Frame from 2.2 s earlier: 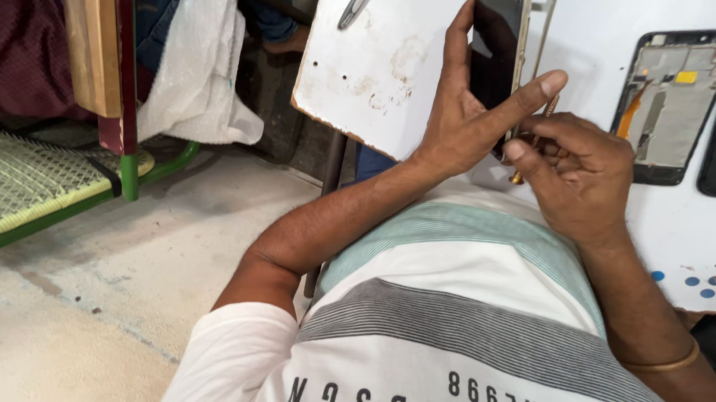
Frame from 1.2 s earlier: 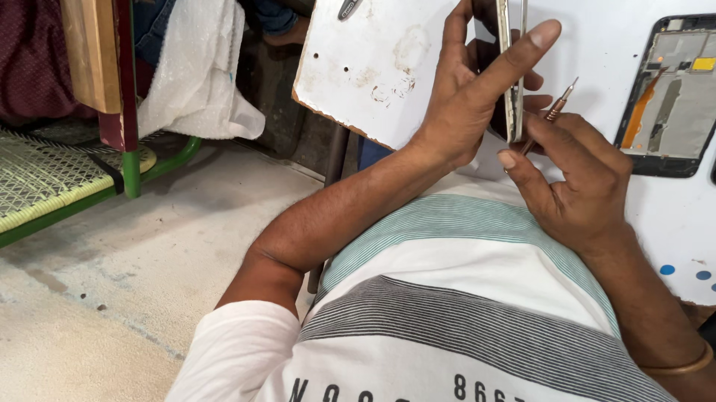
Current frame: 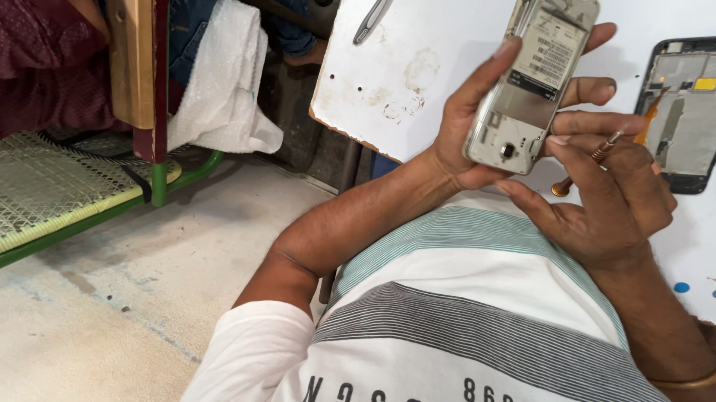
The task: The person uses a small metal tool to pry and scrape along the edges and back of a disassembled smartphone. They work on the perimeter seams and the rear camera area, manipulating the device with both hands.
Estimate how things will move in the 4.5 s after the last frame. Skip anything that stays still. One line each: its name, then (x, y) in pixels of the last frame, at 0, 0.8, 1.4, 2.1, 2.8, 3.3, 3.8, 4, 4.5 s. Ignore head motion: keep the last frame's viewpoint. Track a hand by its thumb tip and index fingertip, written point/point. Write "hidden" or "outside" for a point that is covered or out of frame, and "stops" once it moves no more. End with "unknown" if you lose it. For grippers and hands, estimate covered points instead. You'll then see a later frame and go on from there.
white smartphone without back cover: (534, 76) (553, 82) (533, 90) (537, 91) (535, 85) (554, 108) (541, 111) (533, 126) (485, 146)
copper precision screwdriver: (593, 160) (593, 170) (579, 155) (587, 150) (594, 140) (633, 175) (623, 157) (615, 151) (629, 153)
left hand: (505, 49)/(600, 40) (508, 62)/(557, 40) (528, 85)/(587, 67) (547, 90)/(572, 17) (544, 77)/(566, 30) (560, 134)/(566, 41) (537, 131)/(541, 40) (474, 155)/(523, 59) (469, 140)/(474, 111)
right hand: (501, 183)/(549, 145) (513, 192)/(547, 147) (505, 196)/(541, 138) (501, 203)/(551, 141) (556, 164)/(565, 132) (567, 193)/(596, 157) (593, 179)/(622, 124) (591, 171)/(595, 138) (583, 192)/(623, 125)

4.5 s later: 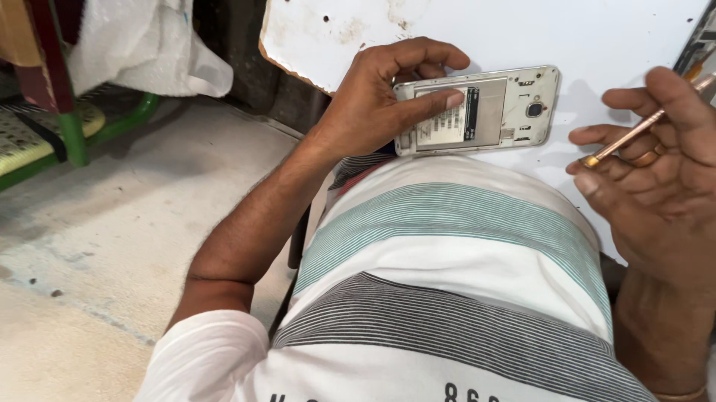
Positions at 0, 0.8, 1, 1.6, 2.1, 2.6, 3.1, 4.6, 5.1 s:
white smartphone without back cover: (475, 111) (477, 92) (476, 90) (476, 93) (474, 94) (474, 94) (476, 94) (484, 94) (486, 94)
copper precision screwdriver: (649, 122) (626, 143) (622, 129) (615, 108) (607, 109) (589, 115) (611, 107) (616, 117) (588, 122)
left hand: (457, 103)/(463, 66) (453, 138)/(463, 49) (453, 139)/(461, 49) (448, 144)/(463, 51) (449, 144)/(462, 52) (450, 144)/(462, 52) (452, 141)/(464, 56) (458, 145)/(461, 58) (460, 146)/(460, 56)
right hand: (588, 167)/(646, 86) (610, 127)/(610, 104) (598, 132)/(661, 80) (609, 118)/(684, 69) (596, 120)/(672, 68) (563, 111)/(623, 65) (583, 108)/(658, 63) (590, 119)/(668, 86) (565, 123)/(629, 88)

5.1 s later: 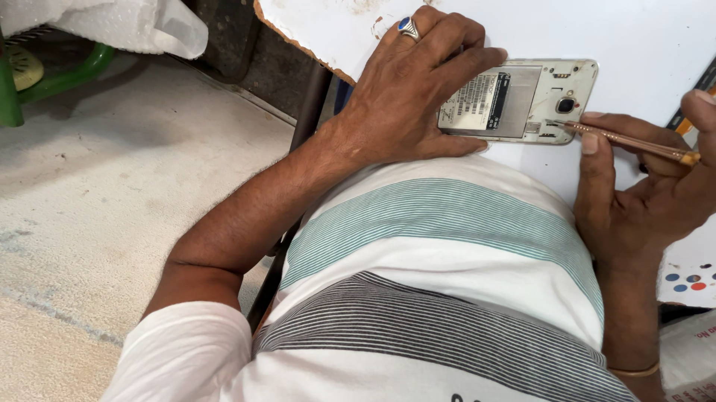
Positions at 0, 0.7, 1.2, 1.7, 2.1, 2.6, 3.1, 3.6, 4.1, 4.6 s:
copper precision screwdriver: (622, 141) (585, 134) (592, 129) (566, 128) (598, 116) (576, 124) (599, 106) (588, 106) (576, 122) (585, 108)
right hand: (591, 139)/(679, 112) (557, 125)/(590, 110) (557, 122)/(616, 100) (548, 133)/(580, 125) (561, 111)/(625, 72) (541, 116)/(581, 101) (562, 116)/(646, 84) (557, 115)/(650, 90) (549, 117)/(625, 108) (561, 116)/(636, 79)

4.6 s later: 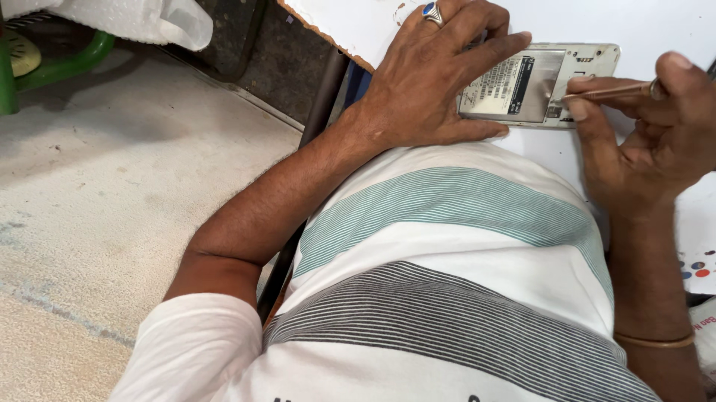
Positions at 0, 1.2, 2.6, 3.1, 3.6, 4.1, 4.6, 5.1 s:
white smartphone without back cover: (537, 85) (534, 78) (523, 73) (518, 75) (522, 71) stops
copper precision screwdriver: (610, 93) (618, 78) (595, 61) (597, 65) (639, 66) (615, 69) (613, 71) (606, 68)
left hand: (502, 141)/(521, 39) (496, 136)/(513, 37) (496, 133)/(497, 37) stops
right hand: (581, 103)/(669, 60) (581, 86)/(672, 51) (561, 74)/(641, 15) (561, 79)/(647, 15) (605, 79)/(714, 34) (585, 83)/(681, 34) (582, 86)/(675, 42) (574, 84)/(656, 34)

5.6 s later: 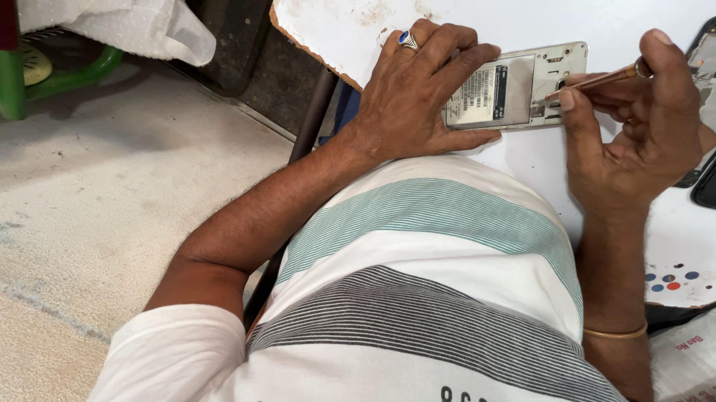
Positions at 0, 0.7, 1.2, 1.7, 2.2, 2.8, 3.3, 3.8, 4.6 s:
copper precision screwdriver: (595, 83) (594, 81) (593, 78) (592, 83) (598, 86) (586, 89) (580, 92) (582, 90) (585, 84)
right hand: (571, 98)/(641, 48) (570, 94)/(650, 61) (566, 96)/(641, 63) (563, 91)/(642, 72) (570, 91)/(655, 68) (552, 92)/(628, 76) (547, 99)/(615, 85) (552, 96)/(623, 79) (558, 101)/(630, 77)

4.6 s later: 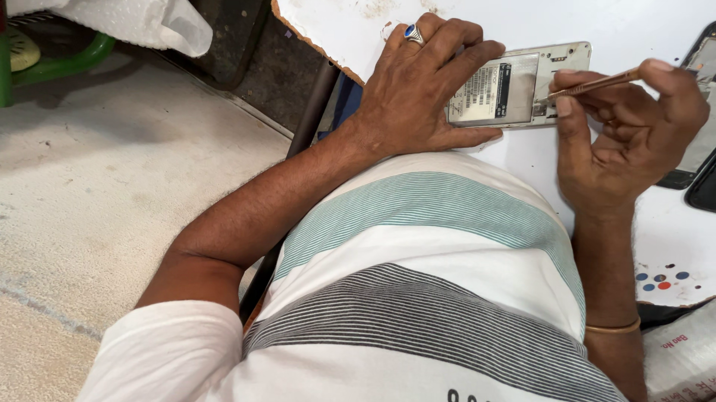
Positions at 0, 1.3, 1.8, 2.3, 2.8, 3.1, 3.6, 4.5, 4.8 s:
right hand: (562, 103)/(637, 80) (559, 97)/(642, 72) (571, 90)/(662, 64) (557, 87)/(642, 60) (559, 87)/(639, 62) (557, 88)/(640, 64) (559, 93)/(644, 72) (548, 97)/(637, 71) (543, 96)/(627, 76)

